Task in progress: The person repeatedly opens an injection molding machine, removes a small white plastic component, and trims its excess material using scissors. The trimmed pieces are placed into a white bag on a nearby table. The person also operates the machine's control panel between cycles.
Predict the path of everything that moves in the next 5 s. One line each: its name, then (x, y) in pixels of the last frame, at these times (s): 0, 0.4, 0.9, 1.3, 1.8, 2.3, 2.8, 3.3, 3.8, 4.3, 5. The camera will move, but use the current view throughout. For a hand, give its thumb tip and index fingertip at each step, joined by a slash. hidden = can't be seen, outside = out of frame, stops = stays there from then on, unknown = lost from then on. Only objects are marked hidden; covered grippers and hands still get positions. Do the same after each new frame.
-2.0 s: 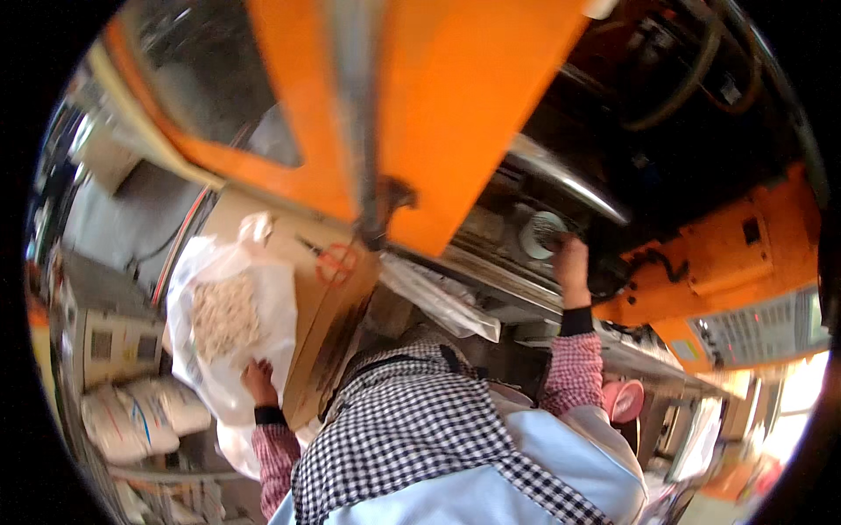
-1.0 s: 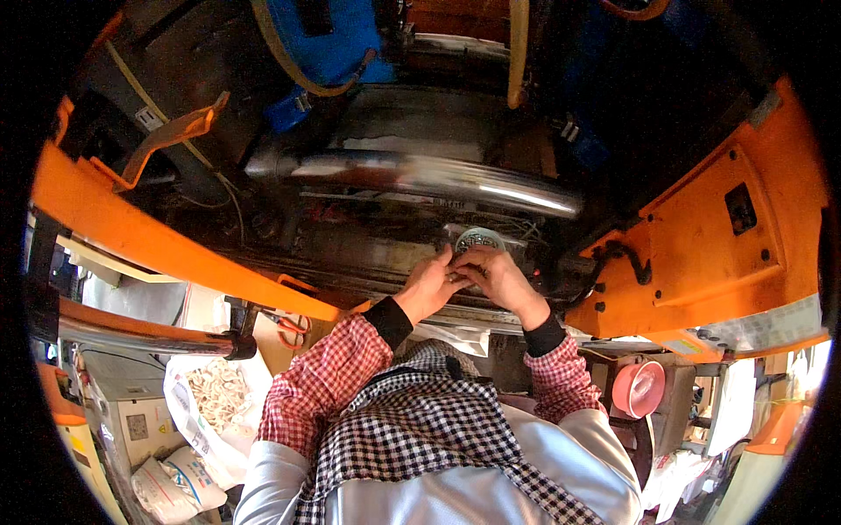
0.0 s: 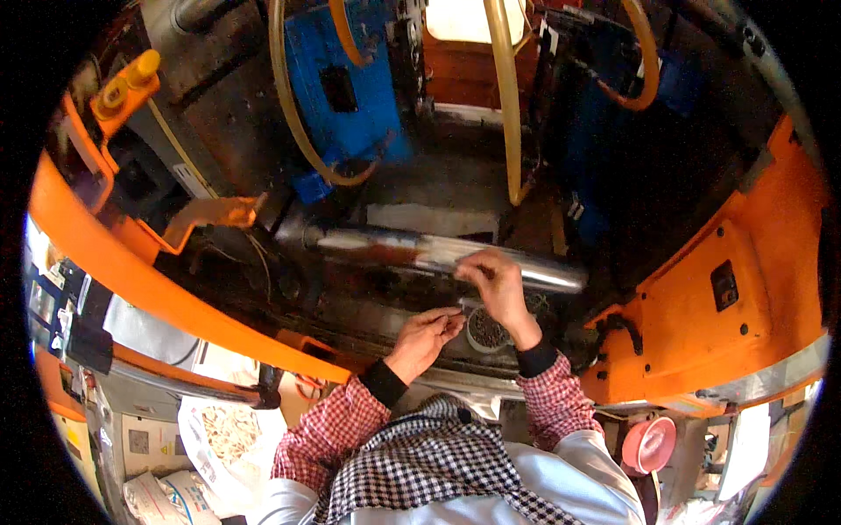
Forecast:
handful of small metal inserts: (460, 315) (433, 313) (439, 309) (431, 305) (406, 299) (406, 285) (411, 294) (410, 301) (411, 299) (412, 300) (397, 284)
left hand: (447, 317)/(458, 311) (426, 304)/(438, 302) (431, 301)/(443, 300) (425, 299)/(434, 300) (404, 291)/(415, 295) (399, 275)/(412, 293) (407, 284)/(427, 295) (406, 292)/(425, 301) (404, 290)/(423, 298) (403, 294)/(418, 293) (391, 274)/(410, 283)
right hand: (467, 269)/(465, 267) (431, 115)/(433, 118) (432, 103)/(437, 103) (431, 103)/(438, 106) (418, 122)/(420, 117) (413, 288)/(413, 279) (428, 112)/(431, 109) (429, 86)/(434, 73) (429, 85)/(442, 69) (439, 102)/(456, 78) (413, 248)/(411, 246)

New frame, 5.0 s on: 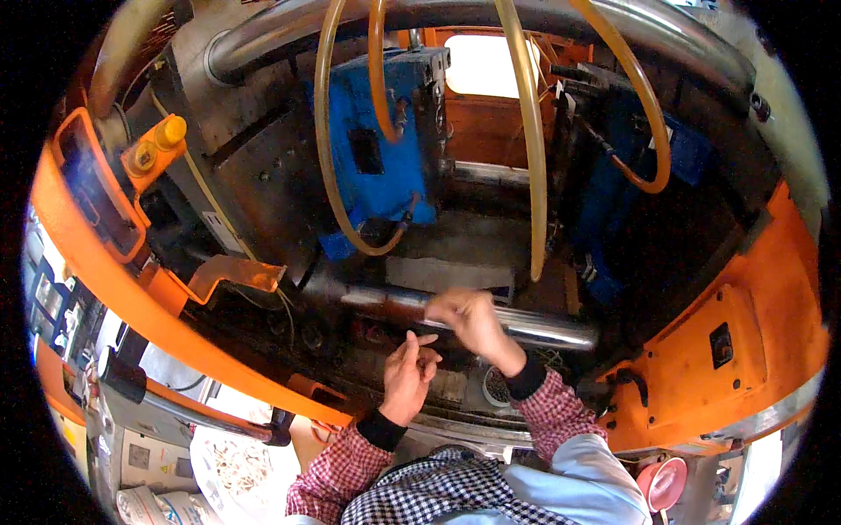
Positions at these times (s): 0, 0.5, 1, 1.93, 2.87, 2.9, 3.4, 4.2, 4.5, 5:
handful of small metal inserts: (419, 343) (432, 356) (435, 418) (417, 483) (374, 523) (374, 524) outside outside outside outside
left hand: (414, 333)/(432, 341) (427, 354)/(436, 344) (432, 416)/(441, 411) (408, 479)/(414, 482) (376, 517)/(379, 522) (377, 518)/(379, 523) (374, 523)/outside outside outside (396, 523)/outside
right hand: (436, 310)/(434, 308) (462, 142)/(460, 140) (505, 240)/(505, 237) (430, 493)/(432, 487) (493, 520)/(493, 519) (493, 523)/(493, 521) outside (429, 507)/(431, 505) (431, 513)/(434, 512) (441, 512)/(443, 514)

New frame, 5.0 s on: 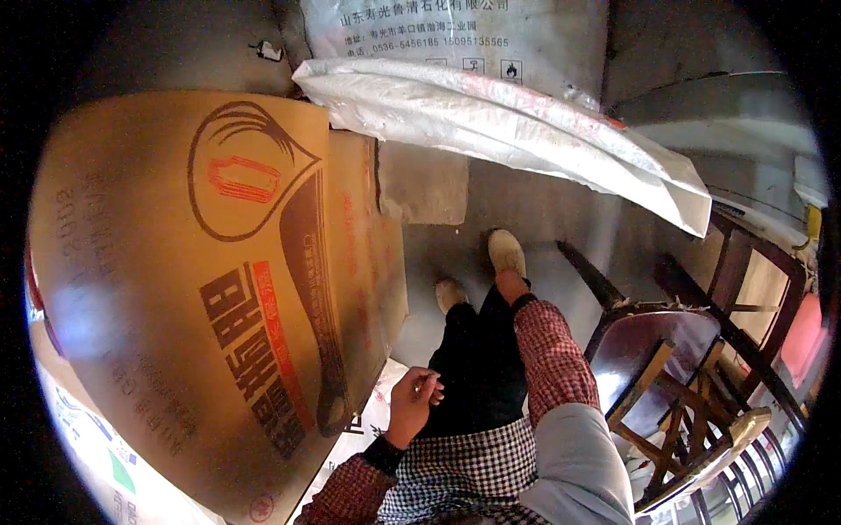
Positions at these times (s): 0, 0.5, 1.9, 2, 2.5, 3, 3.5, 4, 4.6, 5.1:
handful of small metal inserts: (431, 383) (442, 285) (477, 302) (478, 281) (506, 247) (499, 270) hidden hidden hidden hidden
left hand: (434, 376)/(435, 377) (430, 270)/(459, 276) (469, 297)/(492, 288) (470, 278)/(492, 270) (492, 219)/(525, 234) (493, 255)/(517, 282) (529, 197)/(534, 210) (536, 178)/(527, 188) (538, 169)/(531, 177) (525, 161)/(519, 176)
right hand: (505, 282)/(508, 284) (454, 323)/(441, 306) (612, 57)/(609, 48) (599, 51)/(596, 40) (533, 309)/(518, 286) (661, 122)/(660, 108) (660, 120)/(660, 104) (653, 112)/(653, 95) (649, 118)/(653, 99) (666, 123)/(674, 102)

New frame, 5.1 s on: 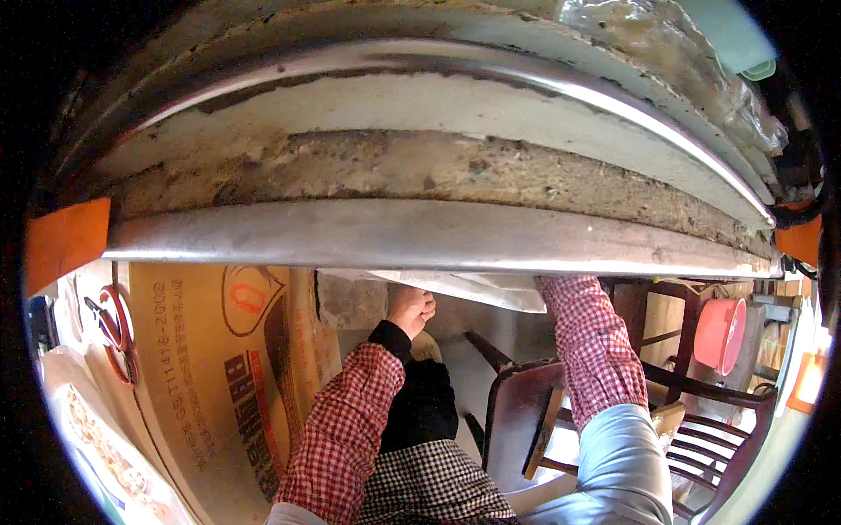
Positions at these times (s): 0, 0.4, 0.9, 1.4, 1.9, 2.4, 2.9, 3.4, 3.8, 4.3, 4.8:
white woven sack: (457, 287) (455, 278) (418, 259) (418, 259) (415, 262) (407, 259) (400, 296) (400, 296) (400, 296) hidden hidden
handful of small metal inserts: hidden hidden hidden hidden hidden hidden (430, 372) outside hidden hidden hidden
left hand: (425, 279)/(421, 291) (428, 269)/(428, 279) (391, 270)/(389, 284) (320, 221)/(320, 228) (313, 225)/(307, 223) (310, 254)/(309, 263) (423, 362)/(441, 367) outside unknown
right hand: (535, 229)/(542, 210) (529, 285)/(537, 266) (541, 228)/(529, 217) (528, 226)/(517, 218) (494, 224)/(509, 212) (560, 241)/(530, 229) (473, 370)/(479, 379) outside unknown

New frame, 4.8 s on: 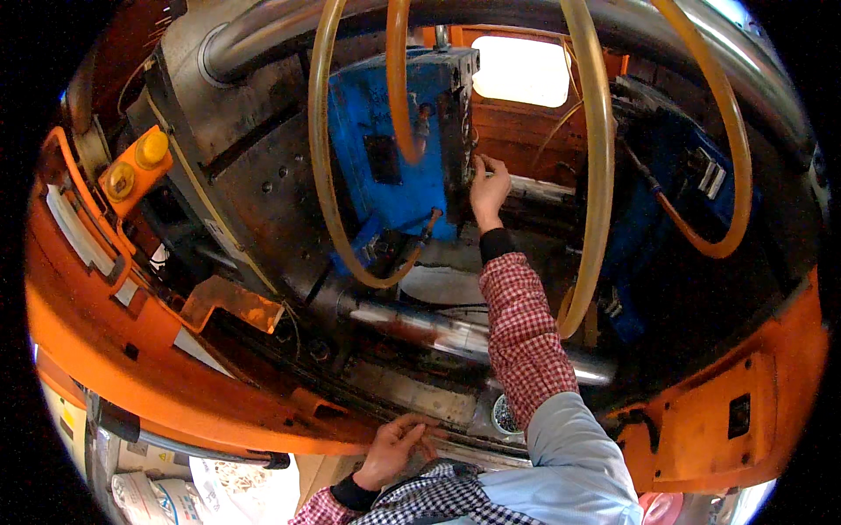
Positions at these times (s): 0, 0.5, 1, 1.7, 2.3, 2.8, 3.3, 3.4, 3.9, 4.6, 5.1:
handful of small metal inserts: (423, 432) (424, 429) (417, 426) (415, 417) (419, 393) hidden hidden hidden hidden hidden hidden
left hand: (422, 426)/(434, 423) (422, 425)/(434, 423) (417, 421)/(428, 419) (413, 411)/(421, 421) (407, 382)/(423, 389) (413, 415)/(432, 422) (411, 410)/(427, 418) (410, 410)/(425, 418) (422, 412)/(435, 422) (417, 421)/(423, 429) (443, 497)/(446, 461)
right hand: (478, 159)/(479, 157) (470, 109)/(475, 108) (469, 107)/(472, 105) (472, 144)/(479, 122) (429, 396)/(429, 388) (471, 132)/(474, 134) (475, 132)/(476, 127) (469, 138)/(471, 130) (481, 143)/(477, 116) (469, 154)/(469, 134) (422, 436)/(406, 399)

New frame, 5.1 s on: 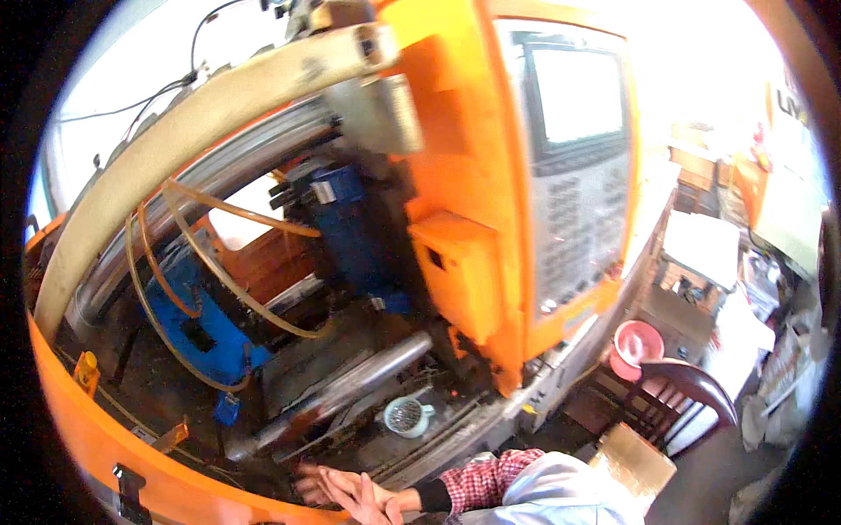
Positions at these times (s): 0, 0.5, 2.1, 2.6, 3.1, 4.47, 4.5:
left hand: (391, 497)/(353, 471) outside/(460, 522) unknown
right hand: (329, 472)/(304, 462) (400, 498)/(378, 501) (419, 521)/(409, 523) outside stops

